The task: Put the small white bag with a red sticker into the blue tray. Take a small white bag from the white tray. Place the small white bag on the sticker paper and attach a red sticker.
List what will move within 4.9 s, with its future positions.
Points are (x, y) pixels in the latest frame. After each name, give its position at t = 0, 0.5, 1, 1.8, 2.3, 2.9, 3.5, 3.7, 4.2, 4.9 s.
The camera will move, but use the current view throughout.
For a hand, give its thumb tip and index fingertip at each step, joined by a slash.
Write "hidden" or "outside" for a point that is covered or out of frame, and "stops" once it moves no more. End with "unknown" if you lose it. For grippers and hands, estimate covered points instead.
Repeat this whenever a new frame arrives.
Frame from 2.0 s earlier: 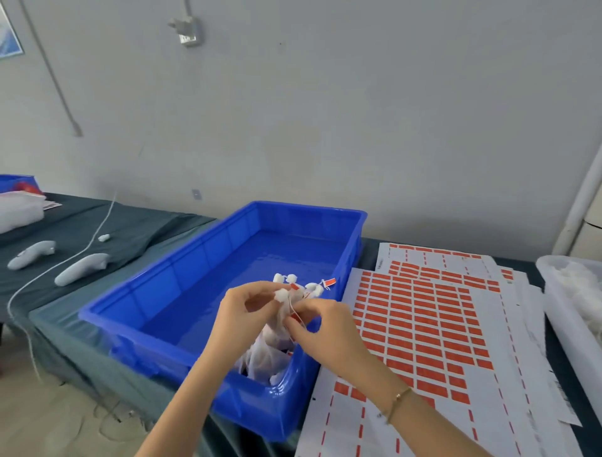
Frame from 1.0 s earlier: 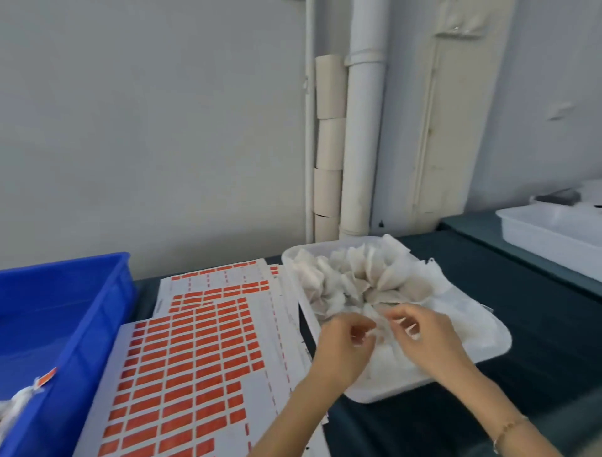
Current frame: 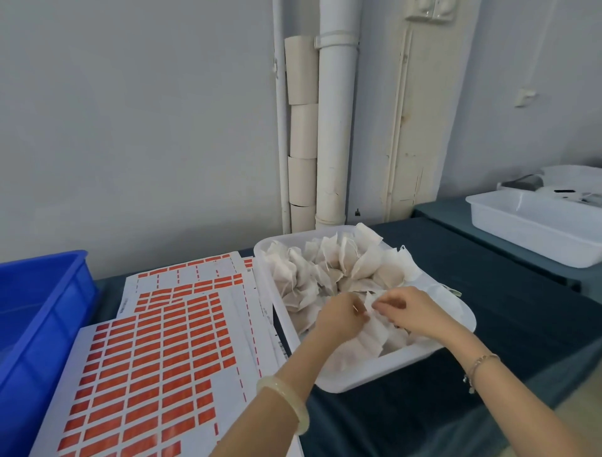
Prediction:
small white drawstring bag: (373, 328) (359, 304) (358, 307) (195, 355) (141, 420) (140, 383) (146, 386) (152, 390) (157, 402) (155, 415)
left hand: (366, 311)/(362, 310) (341, 289)/(343, 286) (352, 286)/(349, 287) (203, 302)/(203, 309) (145, 361)/(154, 364) (144, 368)/(151, 349) (136, 364)/(159, 349) (148, 368)/(169, 362) (159, 376)/(167, 376) (154, 382)/(175, 382)
right hand: (372, 306)/(371, 309) (362, 283)/(362, 284) (367, 286)/(366, 284) (207, 299)/(203, 300) (159, 326)/(157, 324) (197, 352)/(202, 344) (161, 360)/(168, 339) (159, 367)/(171, 347) (168, 365)/(175, 359) (171, 383)/(160, 400)

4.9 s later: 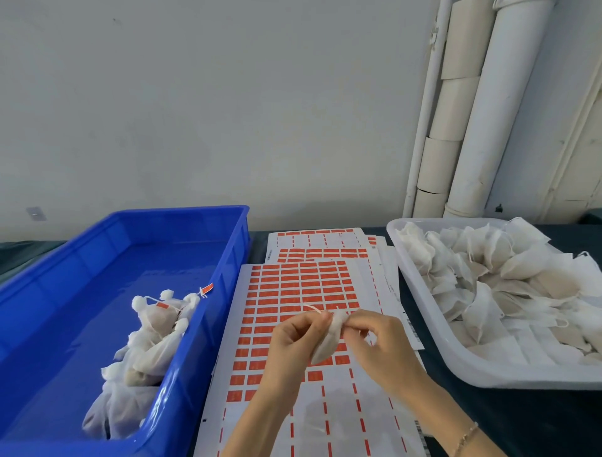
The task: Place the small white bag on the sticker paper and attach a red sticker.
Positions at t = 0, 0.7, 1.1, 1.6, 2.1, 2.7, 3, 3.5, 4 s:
small white drawstring bag: (327, 339) (335, 342) (327, 340) (322, 338) (326, 349) (326, 326) (341, 324) (345, 332) (343, 336)
sheet of red stickers: (307, 346) (307, 346) (307, 346) (307, 346) (307, 346) (304, 329) (305, 327) (306, 331) (304, 333)
left hand: (331, 313)/(343, 319) (339, 317)/(341, 317) (330, 318)/(329, 315) (324, 305)/(347, 324) (325, 316)/(336, 327) (348, 314)/(351, 306) (366, 320)/(362, 307) (360, 325)/(360, 314) (364, 329)/(361, 315)
right hand: (336, 320)/(332, 329) (343, 332)/(340, 315) (341, 325)/(345, 317) (341, 304)/(339, 298) (374, 322)/(373, 310) (361, 316)/(356, 322) (373, 316)/(359, 318) (372, 317)/(359, 327) (369, 318)/(361, 334)

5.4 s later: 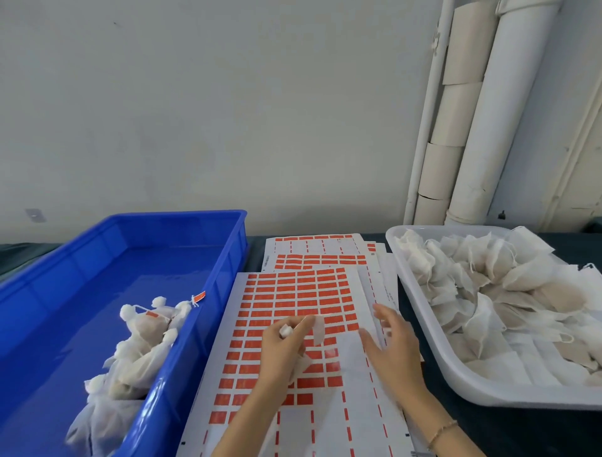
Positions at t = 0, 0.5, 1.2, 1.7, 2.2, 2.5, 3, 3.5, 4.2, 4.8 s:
small white drawstring bag: (298, 360) (307, 382) (311, 383) (311, 385) (313, 384) (313, 387) (312, 395) (315, 397) (307, 387) (312, 401)
red sticker: (319, 330) (337, 346) (347, 348) (345, 348) (345, 347) (336, 334) (336, 338) (339, 343) (339, 338) (345, 346)
left hand: (311, 315)/(310, 319) (329, 330)/(332, 331) (346, 342)/(345, 341) (341, 342)/(335, 344) (340, 338)/(339, 348) (332, 332)/(331, 342) (331, 335)/(331, 345) (336, 337)/(336, 346) (334, 337)/(332, 342) (337, 337)/(340, 346)
right hand: (352, 327)/(365, 305) (329, 336)/(332, 317) (343, 336)/(343, 327) (341, 335)/(341, 327) (340, 335)/(335, 309) (356, 323)/(353, 309) (347, 334)/(349, 333) (344, 337)/(342, 333) (348, 328)/(347, 317) (352, 336)/(347, 325)

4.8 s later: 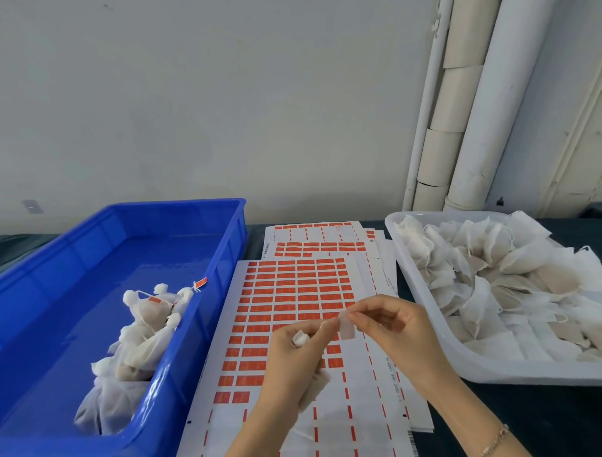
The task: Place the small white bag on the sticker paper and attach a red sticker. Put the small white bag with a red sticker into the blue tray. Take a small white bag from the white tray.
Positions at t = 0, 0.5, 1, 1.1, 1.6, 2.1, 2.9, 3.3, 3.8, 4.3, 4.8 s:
small white drawstring bag: (314, 379) (313, 380) (313, 378) (313, 379) (216, 376) (135, 339) hidden hidden hidden (157, 316) (157, 316)
small white drawstring bag: hidden hidden hidden hidden hidden hidden hidden (485, 284) (474, 280) (351, 314) (322, 329)
red sticker: (346, 325) (339, 325) (336, 323) (336, 324) (256, 323) (137, 310) hidden hidden hidden (163, 314) (163, 314)
left hand: (338, 318)/(341, 327) (334, 323)/(325, 345) (332, 317)/(338, 329) (332, 317)/(337, 325) (213, 339)/(218, 326) (132, 301)/(130, 298) (474, 277)/(485, 276) (463, 283)/(487, 263) (468, 252)/(469, 260) (345, 267)/(338, 265) (318, 287)/(327, 295)
right hand: (352, 317)/(348, 306) (350, 328)/(339, 315) (342, 322)/(339, 309) (339, 319)/(340, 311) (258, 314)/(260, 314) (126, 303)/(136, 312) (479, 292)/(469, 285) (470, 287)/(489, 292) (501, 255)/(489, 243) (370, 280)/(361, 269) (324, 291)/(318, 280)

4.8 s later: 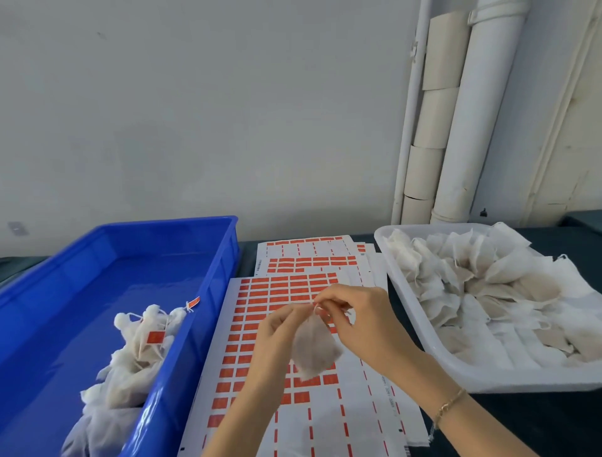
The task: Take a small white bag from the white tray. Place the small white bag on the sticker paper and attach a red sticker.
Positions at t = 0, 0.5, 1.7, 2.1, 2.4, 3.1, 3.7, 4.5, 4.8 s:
small white drawstring bag: (315, 346) (316, 365) (305, 330) (302, 324) (299, 334) (307, 347) (308, 345) (319, 348) (317, 354)
left hand: (311, 304)/(319, 311) (316, 317)/(326, 325) (317, 342)/(318, 312) (313, 336)/(316, 306) (292, 313)/(303, 313) (300, 322)/(304, 325) (300, 319)/(310, 317) (319, 320)/(325, 319) (324, 324)/(325, 322)
right hand: (316, 307)/(311, 296) (316, 294)/(314, 289) (312, 336)/(309, 335) (310, 334)/(312, 341) (314, 313)/(314, 304) (309, 325)/(320, 320) (315, 349)/(313, 331) (325, 344)/(328, 320) (326, 348)/(327, 323)

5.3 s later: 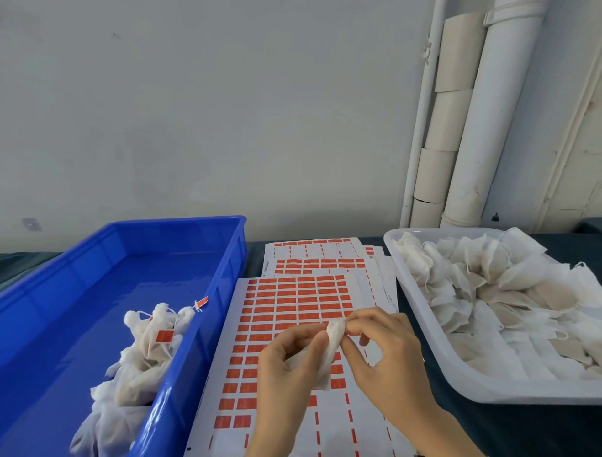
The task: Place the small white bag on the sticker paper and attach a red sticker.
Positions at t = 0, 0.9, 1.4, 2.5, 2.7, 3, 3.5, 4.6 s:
small white drawstring bag: (327, 354) (321, 359) (328, 358) (340, 342) (339, 343) (336, 340) (308, 348) (299, 387)
sheet of red stickers: (297, 354) (297, 354) (297, 354) (299, 336) (299, 336) (298, 343) (302, 347) (306, 357)
red sticker: hidden hidden (354, 333) (355, 329) (356, 330) (352, 326) (322, 317) (341, 334)
left hand: (329, 332)/(326, 327) (336, 323)/(334, 321) (324, 322)/(328, 326) (355, 332)/(356, 320) (355, 331)/(357, 323) (351, 327)/(353, 319) (314, 309)/(317, 313) (322, 345)/(319, 343)
right hand: (332, 343)/(339, 329) (346, 310)/(346, 309) (365, 337)/(368, 320) (366, 329)/(362, 340) (365, 327)/(361, 344) (365, 328)/(362, 343) (359, 330)/(353, 330) (341, 321)/(318, 330)

